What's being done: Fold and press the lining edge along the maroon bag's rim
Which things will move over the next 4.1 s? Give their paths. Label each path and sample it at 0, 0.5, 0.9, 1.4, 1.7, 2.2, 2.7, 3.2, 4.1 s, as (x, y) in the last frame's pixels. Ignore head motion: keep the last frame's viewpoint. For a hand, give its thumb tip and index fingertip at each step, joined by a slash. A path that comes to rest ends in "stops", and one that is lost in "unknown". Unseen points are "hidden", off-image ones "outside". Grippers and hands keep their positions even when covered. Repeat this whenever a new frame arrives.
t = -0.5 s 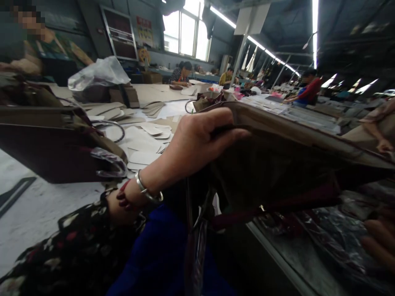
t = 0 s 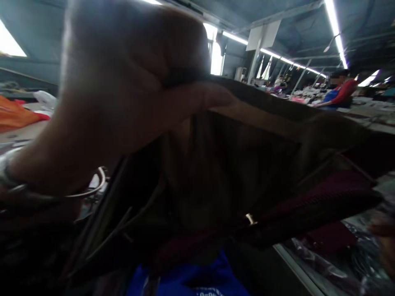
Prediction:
maroon handbag with olive lining: (235, 177) (128, 286) (167, 236) (162, 226) (161, 227) (158, 224) (167, 218) (170, 217) (170, 217)
left hand: (235, 92)/(204, 95) (130, 214)/(107, 225) (169, 201)/(159, 211) (169, 198)/(166, 206) (167, 209)/(166, 212) (147, 208)/(139, 221) (163, 199)/(165, 205) (167, 197)/(164, 204) (167, 199)/(161, 206)

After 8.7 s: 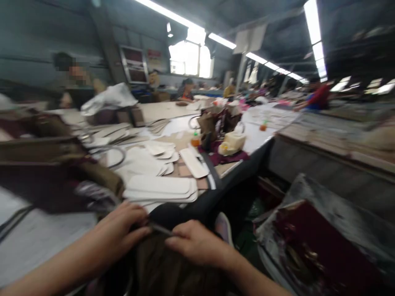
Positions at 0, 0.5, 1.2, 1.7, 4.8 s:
maroon handbag with olive lining: (164, 267) outside outside (139, 284) hidden
left hand: (153, 229)/(151, 230) (143, 229)/(143, 233) (144, 227)/(142, 234) (133, 234)/(132, 241) unknown
right hand: (167, 247)/(176, 258) (163, 244)/(170, 256) (165, 242)/(175, 256) (145, 238)/(155, 250) unknown

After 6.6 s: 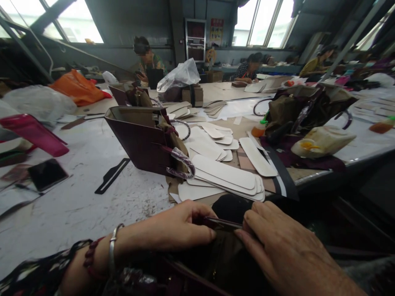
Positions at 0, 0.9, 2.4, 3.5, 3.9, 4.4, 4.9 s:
maroon handbag with olive lining: (219, 263) (221, 270) (227, 280) outside outside stops
left hand: (222, 239)/(224, 234) (224, 226)/(213, 247) (228, 240)/(228, 253) (224, 251)/(213, 264) (224, 258)/(215, 271) (222, 259)/(210, 275) (221, 261)/(210, 277)
right hand: (247, 227)/(249, 238) (245, 240)/(251, 251) (247, 242)/(249, 253) (268, 264)/(274, 277) (267, 259)/(275, 273) (262, 251)/(269, 264) (261, 250)/(269, 264)

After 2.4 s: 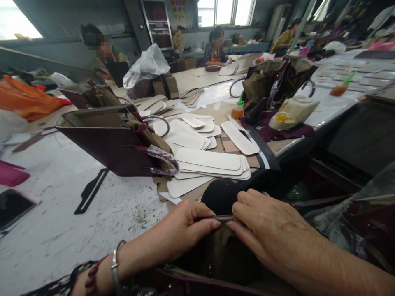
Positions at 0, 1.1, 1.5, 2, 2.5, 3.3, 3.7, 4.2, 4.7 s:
maroon handbag with olive lining: (222, 259) (232, 272) (240, 276) (240, 275) (240, 277) (248, 277) (244, 279) (244, 273) (254, 278)
left hand: (219, 223)/(221, 234) (215, 234)/(207, 249) (216, 241)/(210, 255) (214, 243)/(206, 260) (213, 244)/(206, 262) (217, 248)/(211, 264) (240, 255)/(231, 257) (247, 239)/(228, 247) (248, 246)/(235, 258)
right hand: (236, 220)/(240, 229) (257, 234)/(263, 243) (256, 229)/(264, 239) (251, 223)/(259, 233) (250, 223)/(258, 233) (252, 221)/(256, 230) (251, 223)/(255, 234) (263, 229)/(264, 236) (273, 228)/(279, 238)

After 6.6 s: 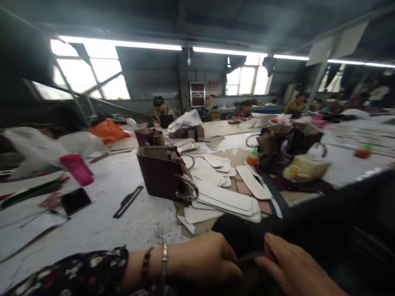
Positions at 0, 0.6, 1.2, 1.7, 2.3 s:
maroon handbag with olive lining: (248, 278) outside outside outside (255, 281)
left hand: (238, 275)/(236, 288) (245, 275)/(235, 290) (262, 267)/(263, 281) (273, 287)/outside (255, 244)/(252, 250)
right hand: (265, 260)/(268, 267) (262, 261)/(257, 256) (268, 262)/(266, 260) outside (275, 251)/(266, 197)

